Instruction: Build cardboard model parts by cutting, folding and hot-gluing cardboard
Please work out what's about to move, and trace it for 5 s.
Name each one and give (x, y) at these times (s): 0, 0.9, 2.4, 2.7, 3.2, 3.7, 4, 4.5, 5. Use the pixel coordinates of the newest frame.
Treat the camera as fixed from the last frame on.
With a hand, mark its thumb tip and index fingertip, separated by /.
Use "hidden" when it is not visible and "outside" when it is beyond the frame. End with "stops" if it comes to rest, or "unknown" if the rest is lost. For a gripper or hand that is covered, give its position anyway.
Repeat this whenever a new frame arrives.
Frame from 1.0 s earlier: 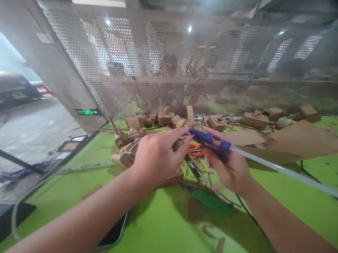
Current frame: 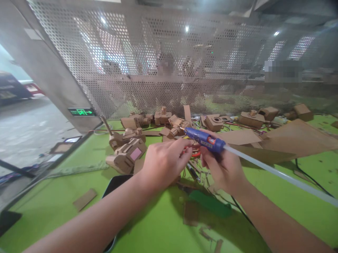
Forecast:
blue hot glue gun: (206, 141) (204, 140) (186, 163) (187, 166) (200, 150) (198, 143) (188, 144) (175, 150) (181, 150)
left hand: (187, 147)/(188, 148) (177, 154)/(175, 148) (159, 182)/(156, 162) (158, 183)/(155, 162) (158, 185)/(157, 164) (157, 181)/(157, 165) (158, 180)/(158, 171) (160, 183)/(157, 172) (162, 184)/(155, 167)
right hand: (200, 148)/(198, 134) (198, 146)/(198, 137) (179, 179)/(189, 139) (185, 182)/(190, 140) (198, 159)/(205, 128) (194, 145)/(203, 130) (183, 146)/(185, 152) (175, 152)/(188, 164) (177, 156)/(178, 150)

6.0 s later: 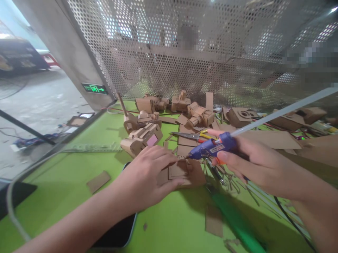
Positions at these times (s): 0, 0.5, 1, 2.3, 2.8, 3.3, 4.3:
blue hot glue gun: (215, 148) (229, 136) (231, 138) (233, 146) (234, 147) (234, 148) (229, 162)
small rectangular cardboard frame: (177, 169) (170, 149) (168, 150) (172, 161) (170, 162) (170, 160) (166, 151)
left hand: (183, 179)/(180, 163) (175, 149)/(170, 149) (167, 137)/(180, 145) (173, 148)/(190, 158) (176, 149)/(190, 158) (174, 148)/(188, 158) (168, 139)/(183, 146)
right hand: (216, 151)/(207, 136) (229, 142)/(217, 125) (232, 143)/(215, 129) (227, 161)/(219, 137) unknown

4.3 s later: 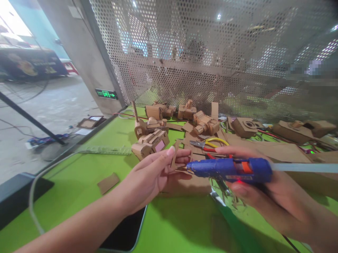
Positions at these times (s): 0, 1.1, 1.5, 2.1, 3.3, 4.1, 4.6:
blue hot glue gun: (236, 171) (232, 166) (233, 163) (235, 159) (233, 162) (237, 156) (239, 153)
left hand: (179, 146)/(192, 153) (170, 147)/(180, 154) (176, 147)/(180, 157) (178, 146)/(181, 157) (177, 145)/(180, 154) (179, 148)/(183, 160) (183, 153)/(187, 165)
right hand: (230, 189)/(220, 154) (229, 182)/(217, 149) (231, 181)/(219, 148) (231, 171)/(220, 141) (230, 174)/(220, 146) (231, 167)/(221, 141) (231, 165)/(223, 141)

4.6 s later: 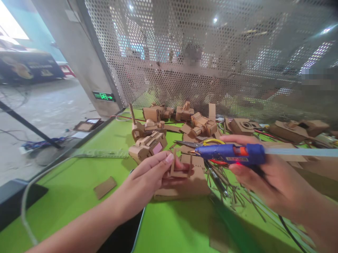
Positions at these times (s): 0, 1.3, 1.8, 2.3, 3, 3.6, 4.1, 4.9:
small rectangular cardboard frame: (181, 164) (184, 170) (186, 173) (181, 168) (183, 172) stops
left hand: (180, 155)/(184, 167) (179, 161)/(180, 172) (184, 165)/(179, 176) (175, 158)/(180, 169) (178, 160)/(182, 173) (180, 161)/(182, 172) (178, 159)/(182, 171) (179, 160)/(183, 173)
right hand: (228, 167)/(220, 142) (231, 173)/(221, 144) (228, 174)/(220, 149) (229, 172)/(220, 149) (230, 170)/(222, 148) (232, 172)/(223, 147) stops

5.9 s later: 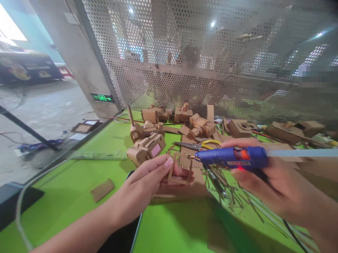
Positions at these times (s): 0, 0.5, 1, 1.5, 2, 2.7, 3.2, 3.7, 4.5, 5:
blue hot glue gun: (236, 157) (237, 162) (236, 161) (241, 157) (239, 158) (237, 161) (237, 163) (236, 164) (244, 165) (258, 204)
small rectangular cardboard frame: (180, 171) (185, 177) (183, 175) (182, 174) (180, 171) (177, 167) (177, 166) (176, 165) (175, 162) (181, 173)
left hand: (173, 160)/(179, 172) (177, 169)/(177, 178) (179, 164)/(183, 176) (175, 163)/(178, 177) unknown
right hand: (230, 171)/(220, 149) (229, 178)/(220, 153) (231, 177)/(221, 151) (232, 169)/(224, 146) (231, 173)/(223, 148) (231, 175)/(222, 152) (232, 180)/(220, 154) (233, 182)/(219, 158) (239, 177)/(226, 151) (266, 211)/(248, 187)

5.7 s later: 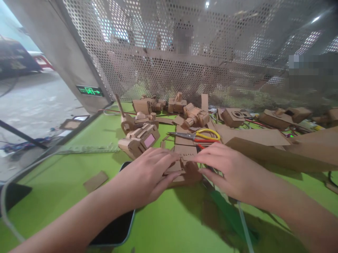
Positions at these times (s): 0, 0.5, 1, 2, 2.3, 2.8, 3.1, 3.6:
left hand: (178, 172)/(181, 162) (177, 171)/(180, 163) (177, 172)/(181, 163) (175, 171)/(178, 160) (176, 172)/(177, 159) (169, 162)/(173, 159) (170, 163)/(173, 162) (175, 174)/(171, 165)
right hand: (202, 168)/(190, 165) (196, 169)/(183, 168) (197, 168)/(183, 170) (203, 169)/(179, 168) (205, 169)/(184, 171) (205, 169)/(183, 170) stops

